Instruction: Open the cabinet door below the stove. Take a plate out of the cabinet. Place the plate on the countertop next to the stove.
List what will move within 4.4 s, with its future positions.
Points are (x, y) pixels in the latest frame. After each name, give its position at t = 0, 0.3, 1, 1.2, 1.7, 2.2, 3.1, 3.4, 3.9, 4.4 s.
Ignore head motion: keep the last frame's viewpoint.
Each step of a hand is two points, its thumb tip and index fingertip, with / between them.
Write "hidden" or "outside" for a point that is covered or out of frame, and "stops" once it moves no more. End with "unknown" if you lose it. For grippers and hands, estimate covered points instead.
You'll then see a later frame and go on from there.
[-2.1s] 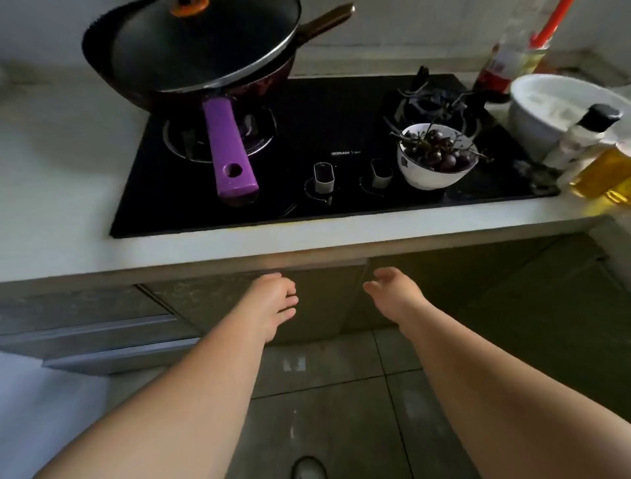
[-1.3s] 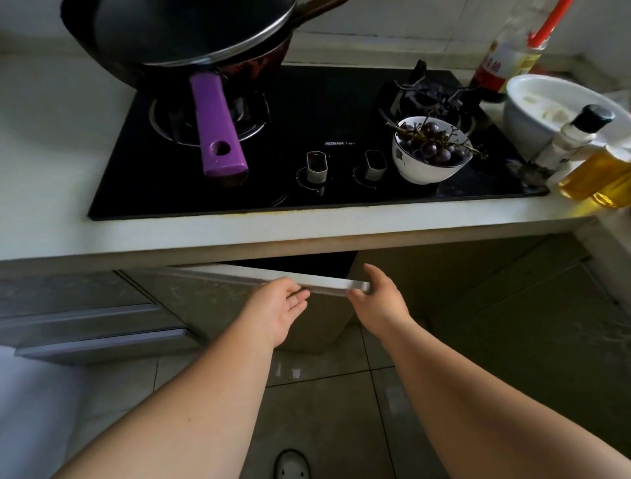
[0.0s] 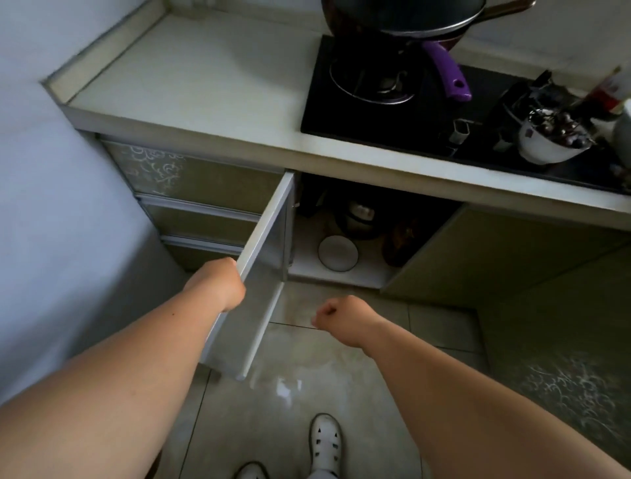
white plate with dark rim: (338, 253) (338, 253) (338, 253) (338, 253) (338, 253) (338, 255) (356, 261) (361, 250) (300, 201) (233, 108)
left hand: (228, 285)/(231, 270) (257, 277)/(238, 249) (337, 270)/(336, 267) (329, 273)/(330, 269) (314, 275)/(316, 275) (302, 275)/(305, 274) (328, 276)/(324, 268) (321, 267)/(321, 261) (242, 216)/(245, 202) (178, 135)/(182, 112)
right hand: (310, 318)/(320, 327) (329, 309)/(337, 322) (380, 264)/(384, 269) (365, 268)/(366, 269) (349, 275)/(348, 276) (343, 272)/(343, 270) (388, 279)/(381, 269) (403, 267)/(395, 261) (359, 227)/(343, 221) (296, 126)/(281, 128)

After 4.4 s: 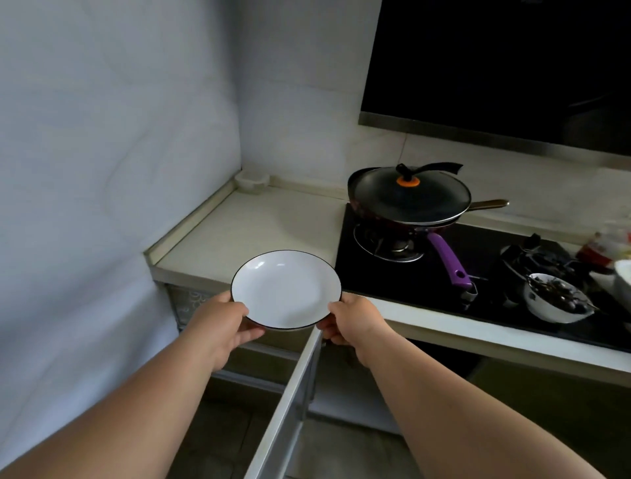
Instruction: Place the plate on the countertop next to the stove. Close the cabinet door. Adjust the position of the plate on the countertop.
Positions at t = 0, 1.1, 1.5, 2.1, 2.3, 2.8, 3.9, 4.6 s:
olive cabinet door with silver edge: (287, 415) (287, 415) (287, 415) (287, 415) (281, 427) (328, 443) (419, 372) (413, 373)
white plate with dark rim: (286, 289) (286, 253) stops
left hand: (245, 313)/(248, 291) (262, 267)/(263, 254) (263, 265)/(263, 260) (281, 348)/(276, 339) (285, 395)/(279, 383) (331, 428)/(340, 433) (420, 356)/(405, 346) (341, 325)/(335, 319)
right hand: (334, 308)/(323, 309) (310, 263)/(309, 262) (308, 260)/(316, 260) (337, 325)/(331, 330) (345, 376)/(340, 380) (355, 472)/(359, 450) (476, 359)/(472, 360) (407, 338)/(402, 343)

